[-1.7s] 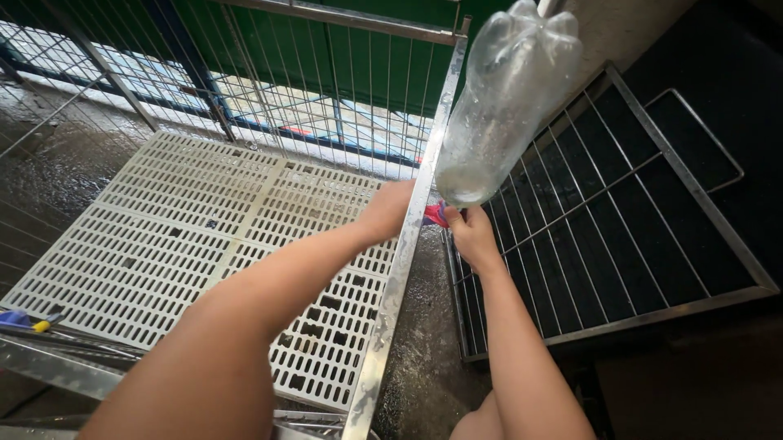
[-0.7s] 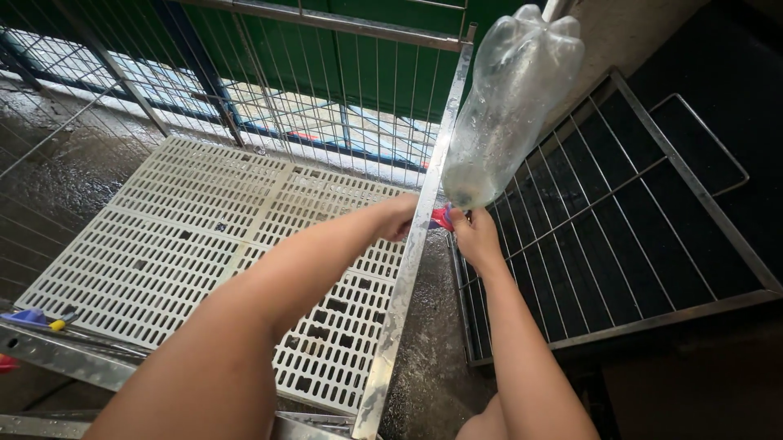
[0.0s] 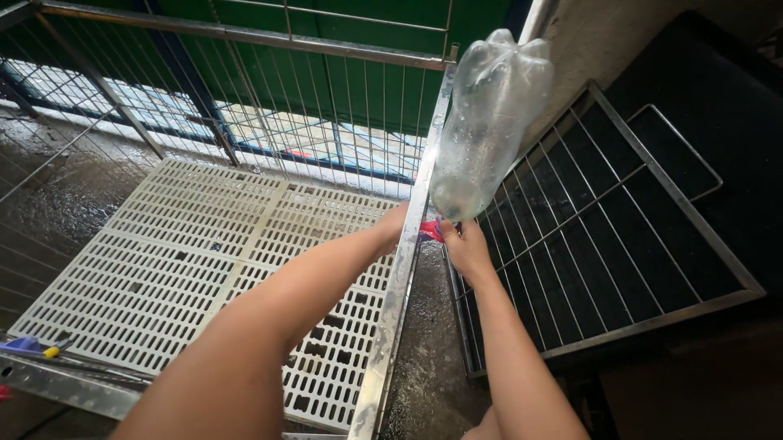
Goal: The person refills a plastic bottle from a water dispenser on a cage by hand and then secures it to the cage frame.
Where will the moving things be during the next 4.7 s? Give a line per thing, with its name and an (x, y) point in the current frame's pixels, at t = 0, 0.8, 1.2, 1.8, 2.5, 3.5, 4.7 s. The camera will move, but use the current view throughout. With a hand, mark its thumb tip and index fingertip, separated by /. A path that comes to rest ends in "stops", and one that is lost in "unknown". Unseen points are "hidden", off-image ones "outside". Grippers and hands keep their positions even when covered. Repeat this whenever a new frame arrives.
clear plastic bottle with purple nozzle: (486, 128) (481, 130) (480, 128) (478, 123) (497, 125) (523, 125) (523, 129)
red plastic bottle clamp: (431, 229) (433, 232) (443, 239) (442, 232) (444, 244) hidden hidden
left hand: (419, 203)/(427, 220) (423, 169)/(431, 178) (451, 216)/(414, 151) (432, 202)/(422, 151) (430, 208)/(416, 157) (440, 203)/(421, 152) (434, 202)/(421, 153)
right hand: (440, 220)/(445, 207) (464, 226)/(448, 226) (464, 222)/(438, 227) (459, 221)/(443, 223) (442, 234)/(445, 218) (453, 223)/(454, 221) (438, 230)/(442, 231)

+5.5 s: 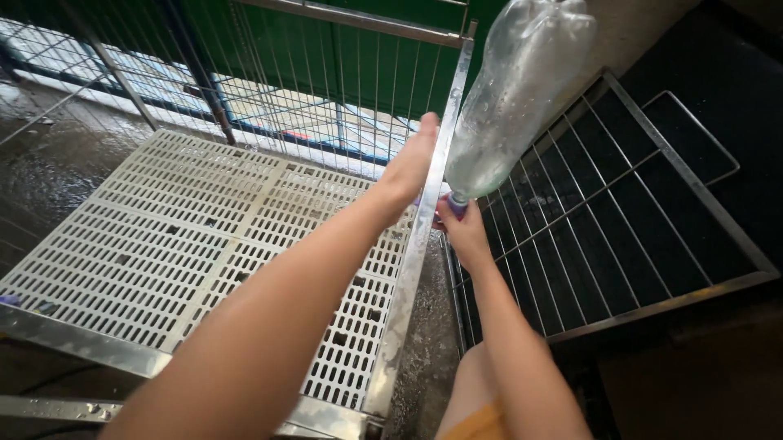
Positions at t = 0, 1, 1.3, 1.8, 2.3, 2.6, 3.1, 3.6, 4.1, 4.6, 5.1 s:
clear plastic bottle with purple nozzle: (514, 98) (499, 102) (493, 105) (482, 106) (494, 107) (493, 108) (499, 107) (497, 109) (491, 112) (506, 59) (515, 55)
red plastic bottle clamp: (440, 213) (433, 209) (428, 209) (425, 211) (426, 210) (427, 213) (430, 212) (429, 210) (425, 211) (433, 190) (436, 191)
left hand: (425, 126)/(433, 136) (444, 162)/(447, 193) (425, 195)/(426, 206) (413, 208)/(404, 212) (420, 209)/(418, 207) (421, 216)/(417, 209) (425, 212)/(421, 210) (422, 213)/(421, 200) (426, 192)/(435, 208) (433, 183)/(429, 195) (434, 196)/(431, 175)
right hand: (442, 205)/(444, 199) (441, 203)/(444, 196) (438, 204)/(441, 202) (434, 205)/(441, 201) (435, 206)/(440, 203) (434, 208)/(441, 199) (437, 208)/(442, 201) (437, 206)/(442, 200) (435, 206)/(440, 200) (441, 183)/(449, 175) (442, 184)/(448, 178)

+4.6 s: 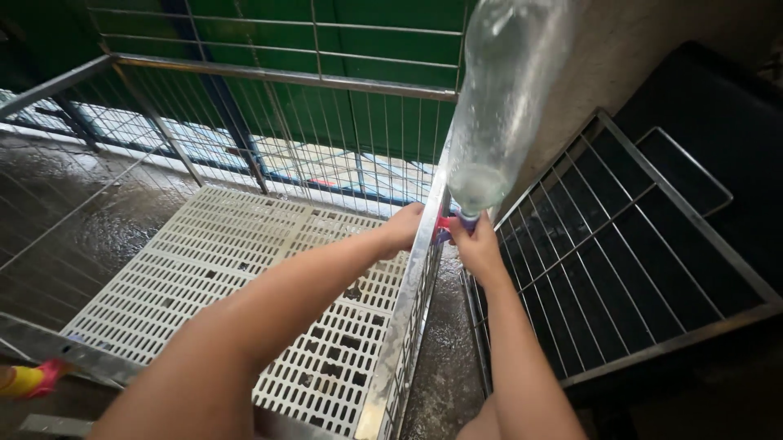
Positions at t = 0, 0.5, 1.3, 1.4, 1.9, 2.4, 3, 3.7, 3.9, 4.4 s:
clear plastic bottle with purple nozzle: (505, 100) (514, 96) (519, 95) (520, 90) (512, 91) (529, 93) (550, 104) (538, 101) (530, 99) (542, 102)
red plastic bottle clamp: (444, 225) (447, 225) (455, 222) (457, 221) (461, 226) (470, 230) (467, 226) (465, 229) (468, 230) (475, 229)
left hand: (443, 218)/(440, 229) (444, 230)/(440, 210) (439, 214)/(432, 220) (439, 212)/(431, 218) (513, 171)/(461, 83) (524, 162)/(477, 88) (529, 174)/(489, 96) (525, 173)/(479, 95) (523, 170)/(472, 97) (529, 177)/(476, 103)
right hand: (451, 218)/(460, 209) (452, 219)/(460, 212) (457, 229)/(469, 205) (458, 230)/(471, 207) (456, 233)/(482, 217) (451, 228)/(493, 237) (457, 232)/(480, 209) (452, 237)/(477, 212) (453, 233)/(482, 211) (458, 231)/(492, 212)

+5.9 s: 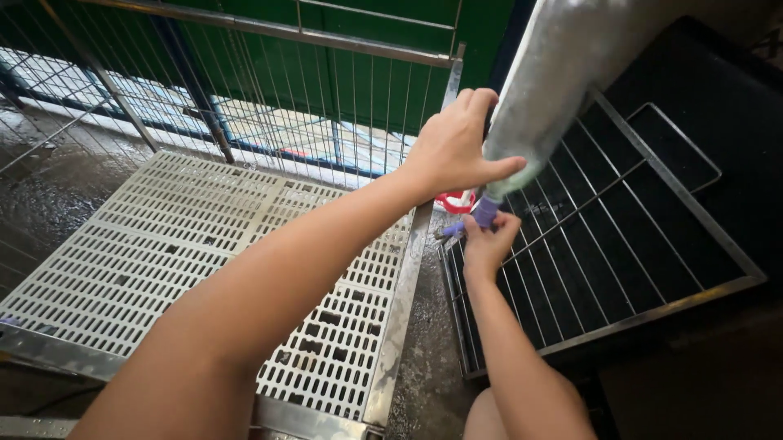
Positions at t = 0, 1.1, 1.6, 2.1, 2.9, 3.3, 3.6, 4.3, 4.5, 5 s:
clear plastic bottle with purple nozzle: (551, 79) (508, 88) (536, 91) (542, 100) (518, 97) (533, 93) (527, 93) (518, 90) stops
red plastic bottle clamp: (456, 202) (450, 207) (464, 208) (466, 213) (462, 209) (474, 211) (469, 212) stops
left hand: (515, 163)/(491, 100) (457, 220)/(459, 215) (461, 219)/(470, 218) (462, 220)/(464, 218) (465, 223)/(446, 206) (473, 226)/(452, 210) (471, 227)/(454, 212) (477, 228)/(456, 213) (471, 231)/(455, 212) (466, 238)/(439, 205)
right hand: (466, 218)/(494, 218) (487, 205)/(476, 198) (467, 216)/(476, 198) (488, 208)/(475, 203) (464, 215)/(457, 204) (472, 214)/(471, 199) (476, 215)/(457, 211) (468, 224)/(461, 214) (470, 220)/(458, 211) (482, 212)/(461, 202)

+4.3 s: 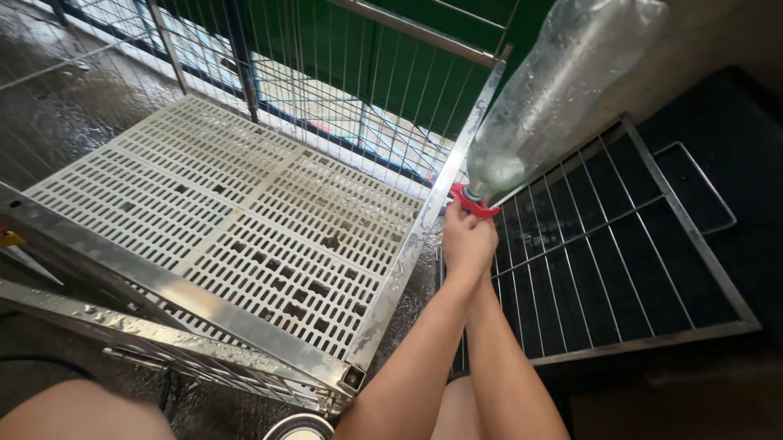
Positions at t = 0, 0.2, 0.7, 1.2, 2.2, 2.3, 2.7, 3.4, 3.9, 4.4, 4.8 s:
clear plastic bottle with purple nozzle: (553, 95) (557, 90) (560, 86) (552, 94) (559, 89) (561, 91) (565, 87) (577, 96) (574, 82) (570, 91) (567, 92)
left hand: (484, 216)/(467, 200) (478, 217)/(467, 197) (474, 220)/(455, 183) (489, 207)/(472, 188) (473, 218)/(451, 202) (470, 217)/(451, 202) (459, 234)/(447, 225) (457, 203)/(473, 191) (453, 204)/(469, 194) stops
right hand: (474, 214)/(470, 205) (477, 211)/(468, 201) (493, 202)/(474, 190) (487, 202)/(468, 193) (480, 199)/(478, 177) (485, 199)/(480, 178) (473, 193)/(474, 190) (472, 201)/(474, 189) (465, 205)/(485, 180) (467, 206)/(476, 185) (470, 212)/(482, 189)

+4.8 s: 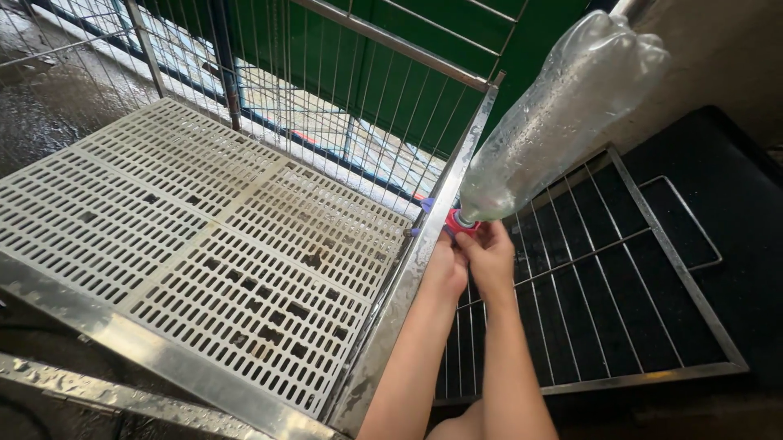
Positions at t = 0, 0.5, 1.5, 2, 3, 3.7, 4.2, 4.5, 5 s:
clear plastic bottle with purple nozzle: (557, 120) (567, 115) (583, 119) (571, 112) (569, 108) (560, 100) (573, 105) (572, 108) (563, 104)
right hand: (460, 234)/(473, 211) (456, 230)/(477, 225) (456, 230)/(474, 234) (455, 230)/(474, 234) (457, 228)/(467, 205) (462, 222)/(465, 206) (474, 206)/(476, 194) (454, 209)/(470, 193) (470, 220)/(469, 199)

